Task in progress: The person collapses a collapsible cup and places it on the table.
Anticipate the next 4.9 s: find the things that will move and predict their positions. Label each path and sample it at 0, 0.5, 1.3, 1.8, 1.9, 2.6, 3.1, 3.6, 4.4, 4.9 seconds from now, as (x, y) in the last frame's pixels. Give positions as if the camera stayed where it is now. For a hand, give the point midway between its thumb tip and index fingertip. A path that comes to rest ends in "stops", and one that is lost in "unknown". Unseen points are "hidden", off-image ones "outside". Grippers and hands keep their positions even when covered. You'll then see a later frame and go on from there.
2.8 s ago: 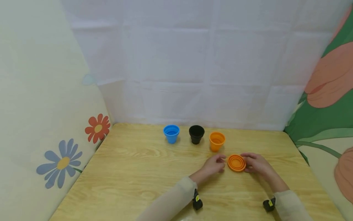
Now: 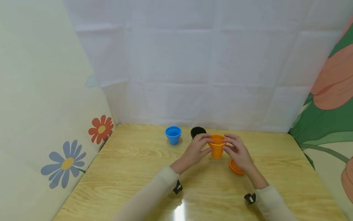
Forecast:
orange collapsible cup: (217, 146) (214, 153) (207, 162) (206, 164) (205, 163) (206, 172) (204, 172) (205, 170) (203, 167) (203, 171)
left hand: (202, 145) (199, 147) (192, 152) (190, 155) (189, 155) (188, 159) (189, 162) (188, 163) (185, 161) (187, 165)
right hand: (211, 143) (209, 147) (202, 154) (199, 156) (199, 156) (200, 160) (199, 162) stops

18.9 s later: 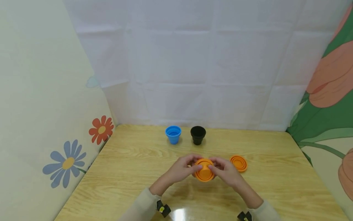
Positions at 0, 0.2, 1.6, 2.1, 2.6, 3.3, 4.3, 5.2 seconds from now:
orange collapsible cup: (205, 170) (204, 171) (207, 160) (205, 154) (203, 152) (204, 149) (206, 147) (208, 150)
left hand: (192, 161) (191, 162) (194, 153) (192, 148) (189, 145) (189, 144) (191, 147) (193, 155)
right hand: (195, 163) (195, 163) (197, 152) (196, 147) (196, 145) (198, 142) (201, 143) (200, 146)

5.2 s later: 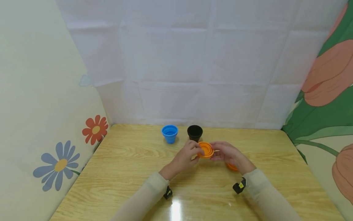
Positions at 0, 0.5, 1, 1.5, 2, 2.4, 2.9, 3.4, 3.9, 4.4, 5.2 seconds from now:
orange collapsible cup: (205, 150) (209, 148) (212, 144) (218, 141) (224, 141) (225, 143) stops
left hand: (190, 155) (191, 143) (195, 139) (201, 137) (207, 137) (207, 139) (207, 143) (207, 141) (188, 130) (181, 131) (181, 133)
right hand: (196, 145) (201, 142) (206, 139) (211, 135) (216, 135) (217, 138) (219, 139) (221, 130) (206, 126) (194, 129) (188, 133)

